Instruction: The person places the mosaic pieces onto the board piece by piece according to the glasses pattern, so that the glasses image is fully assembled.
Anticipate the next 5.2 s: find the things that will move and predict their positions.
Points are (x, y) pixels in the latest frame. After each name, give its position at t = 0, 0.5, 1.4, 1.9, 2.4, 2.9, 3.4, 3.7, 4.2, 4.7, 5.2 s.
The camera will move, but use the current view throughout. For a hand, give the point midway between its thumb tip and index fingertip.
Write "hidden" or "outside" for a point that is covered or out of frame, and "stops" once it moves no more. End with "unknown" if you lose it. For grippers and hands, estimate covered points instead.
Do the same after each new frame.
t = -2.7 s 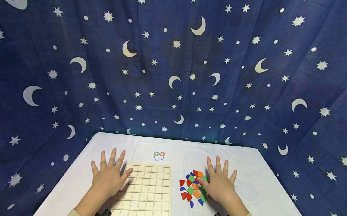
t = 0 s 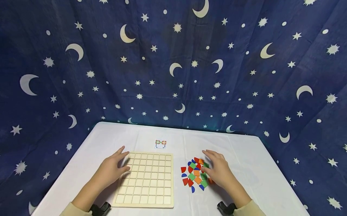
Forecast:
orange square tile: (201, 161) (201, 161) (201, 161) (200, 159) (197, 158) (178, 160) (164, 162) stops
left hand: (129, 161) (127, 167) (127, 171) stops
right hand: (203, 160) (204, 160) (201, 162) (200, 162) (196, 161) (178, 163) (164, 164) (162, 164) (162, 163) (167, 162) (188, 161)

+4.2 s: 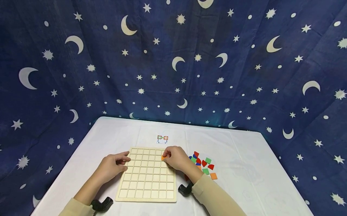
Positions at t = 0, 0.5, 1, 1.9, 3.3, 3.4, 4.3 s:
red quarter-circle tile: (198, 161) (198, 161) (198, 161) (198, 160) (171, 157) stops
right hand: (164, 159) (169, 158) (191, 157) (199, 162) (172, 157) (171, 157) (170, 159)

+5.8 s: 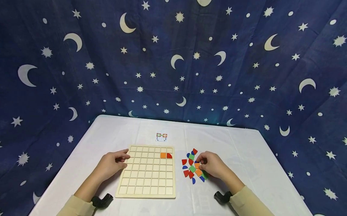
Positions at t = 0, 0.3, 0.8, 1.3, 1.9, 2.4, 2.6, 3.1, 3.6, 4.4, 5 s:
orange square tile: (197, 166) (198, 166) (198, 166) (187, 162) (172, 162) (169, 161) stops
red quarter-circle tile: (186, 173) (186, 173) (186, 173) (186, 173) (186, 173) (186, 173) (186, 173) (186, 173) (186, 173) (185, 173) (179, 172)
right hand: (199, 167) (198, 168) (198, 167) (189, 162) (174, 161) (171, 161) (170, 163) (174, 163) (192, 166) (185, 177) (181, 171)

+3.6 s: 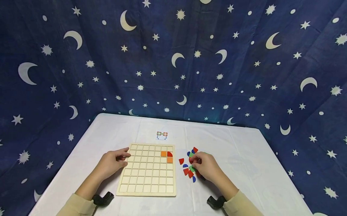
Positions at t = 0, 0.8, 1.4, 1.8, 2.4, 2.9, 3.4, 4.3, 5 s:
red quarter-circle tile: (186, 172) (186, 172) (180, 170) (171, 166) stops
orange square tile: (198, 173) (198, 173) (198, 173) (198, 173) (198, 173) (198, 173) (198, 173) (197, 173) (190, 170)
right hand: (192, 165) (186, 175) (181, 170) (173, 166) (171, 167) (173, 165) (194, 167) (198, 176) (192, 170)

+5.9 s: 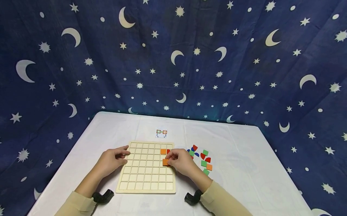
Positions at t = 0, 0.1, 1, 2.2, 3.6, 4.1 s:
red quarter-circle tile: (191, 158) (191, 158) (191, 158) (191, 158) (167, 161) (157, 161)
right hand: (167, 162) (167, 162) (164, 166) (193, 161) (168, 161) (158, 162)

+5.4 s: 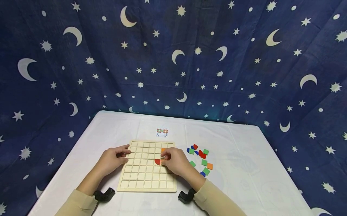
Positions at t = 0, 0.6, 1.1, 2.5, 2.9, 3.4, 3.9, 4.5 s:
orange square tile: (210, 166) (210, 166) (209, 165) (191, 162) (171, 156) (160, 156) stops
right hand: (162, 161) (185, 162) (207, 167) (191, 165) (171, 158) (158, 158) stops

